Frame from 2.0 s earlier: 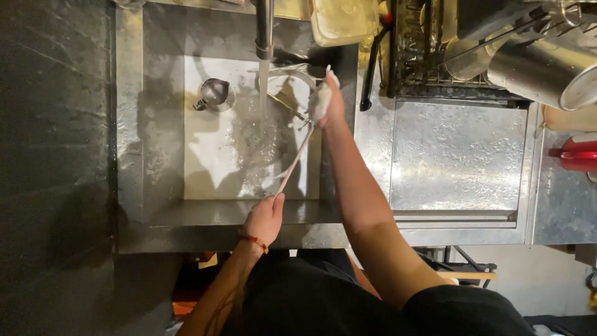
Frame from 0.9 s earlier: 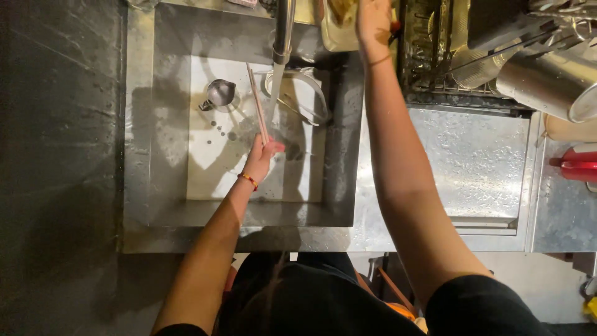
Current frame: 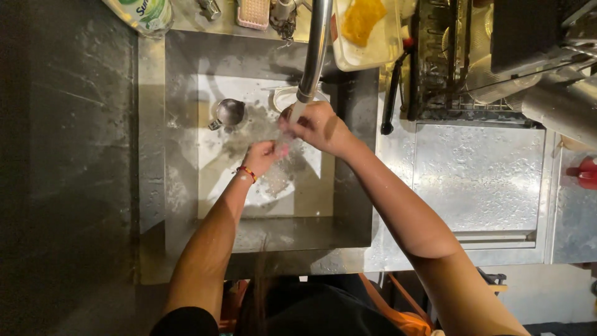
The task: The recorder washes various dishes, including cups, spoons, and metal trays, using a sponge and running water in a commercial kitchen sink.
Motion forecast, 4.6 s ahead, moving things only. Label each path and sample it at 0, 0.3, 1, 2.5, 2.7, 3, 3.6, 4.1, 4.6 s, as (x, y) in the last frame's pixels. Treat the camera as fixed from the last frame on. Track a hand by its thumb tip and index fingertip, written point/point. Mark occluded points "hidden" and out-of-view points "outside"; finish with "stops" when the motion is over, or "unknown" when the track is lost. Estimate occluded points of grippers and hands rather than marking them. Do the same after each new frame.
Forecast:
pair of light wooden chopsticks: (284, 138) (285, 144) (276, 130) hidden hidden outside hidden hidden hidden
small steel milk pitcher: (229, 113) (229, 113) (224, 127) (305, 145) (303, 150) (308, 155) (291, 154) (271, 156) (297, 159)
left hand: (282, 152)/(283, 150) (277, 150)/(284, 147) (228, 149)/(221, 145) (275, 137)/(271, 144) (270, 138)/(266, 149) (264, 133)/(266, 142) (278, 140)/(281, 126) (271, 146)/(261, 131) (297, 156)/(281, 135)

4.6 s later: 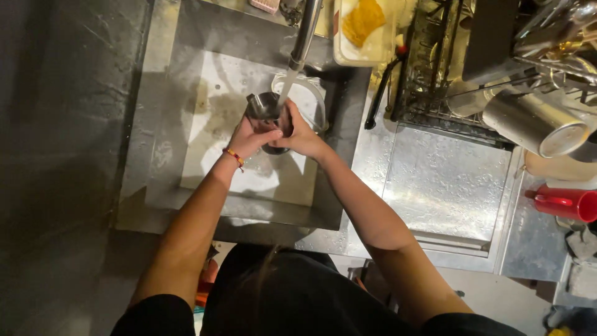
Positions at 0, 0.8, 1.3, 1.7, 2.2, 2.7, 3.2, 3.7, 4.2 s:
small steel milk pitcher: (269, 119) (269, 99) (262, 108) (263, 132) (246, 122) (274, 120) (270, 87) (278, 95) (268, 95)
left hand: (274, 130)/(264, 110) (275, 117)/(261, 82) (271, 125)/(253, 92) (269, 137)/(261, 117) (227, 108)/(257, 108) (279, 142)/(273, 103) (278, 116)/(270, 82) (285, 113)/(268, 74) (273, 112)/(265, 81)
right hand: (274, 138)/(282, 97) (265, 120)/(253, 106) (261, 116)/(254, 113) (267, 74)/(261, 87) (254, 70)/(262, 96) (291, 104)/(289, 109) (268, 113)/(267, 101) (270, 117)/(268, 107) (262, 86)/(255, 85)

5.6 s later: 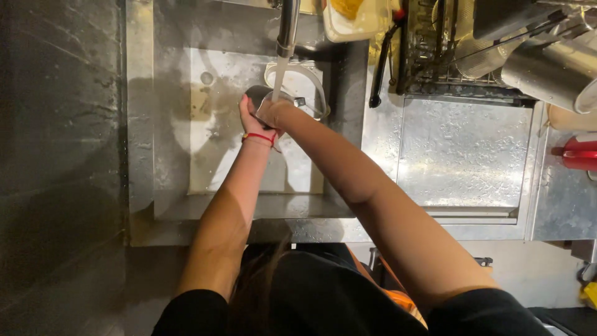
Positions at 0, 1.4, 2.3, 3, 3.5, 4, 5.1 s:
small steel milk pitcher: (266, 105) (211, 103) (269, 94) (268, 89) (279, 94) (275, 86) (205, 70)
left hand: (244, 91)/(262, 89) (237, 113)/(182, 102) (249, 82)/(276, 82) (239, 85)/(255, 82) (256, 88)/(274, 86) (252, 81)/(272, 75) (237, 92)/(180, 69)
right hand: (253, 111)/(261, 110) (254, 76)/(263, 94) (289, 98)/(282, 96) (253, 88)/(258, 91) (269, 89)/(267, 95) (266, 85)/(262, 92) (268, 60)/(274, 80)

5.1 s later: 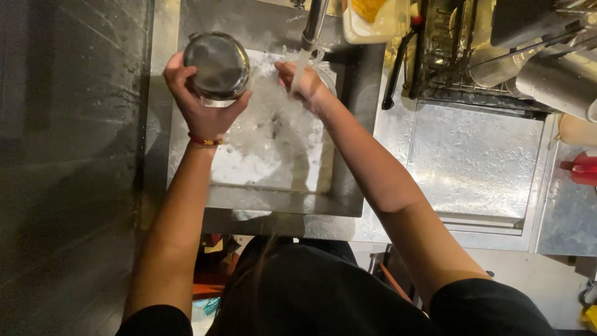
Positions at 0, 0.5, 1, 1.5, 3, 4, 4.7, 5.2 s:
small steel milk pitcher: (216, 68) (251, 92) (273, 94) (283, 78) (288, 103) (245, 137) (278, 109) (300, 96)
left hand: (245, 91)/(192, 65) (212, 77)/(250, 80) (283, 116)/(262, 66) (302, 104)/(289, 63) (296, 120)/(276, 81) (229, 124)/(250, 118) (283, 136)/(274, 89) (307, 119)/(301, 72)
right hand: (277, 62)/(282, 81) (277, 111)/(276, 97) (297, 116)/(296, 111) (284, 96)/(278, 90) (275, 88)/(278, 83) (287, 75)/(294, 98) (324, 91)/(321, 98) (297, 76)/(295, 69)

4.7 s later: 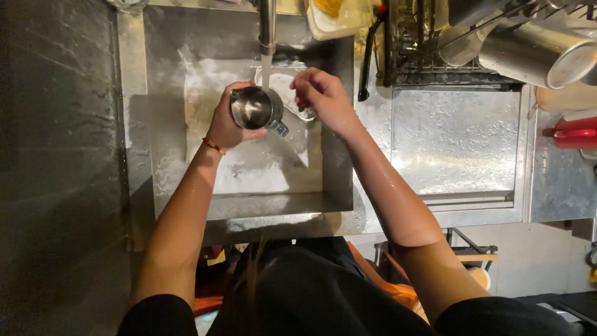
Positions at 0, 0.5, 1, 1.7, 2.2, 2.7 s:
small steel milk pitcher: (257, 108) (278, 94) (267, 96) (261, 90) (265, 97) (267, 122)
left hand: (266, 134)/(250, 89) (287, 114)/(273, 69) (273, 114)/(255, 76) (276, 106)/(247, 71) (276, 106)/(250, 78) (273, 134)/(259, 111)
right hand: (297, 84)/(295, 91) (275, 76)/(271, 69) (264, 109)/(252, 104) (236, 102)/(232, 99) (245, 93)/(245, 95) outside

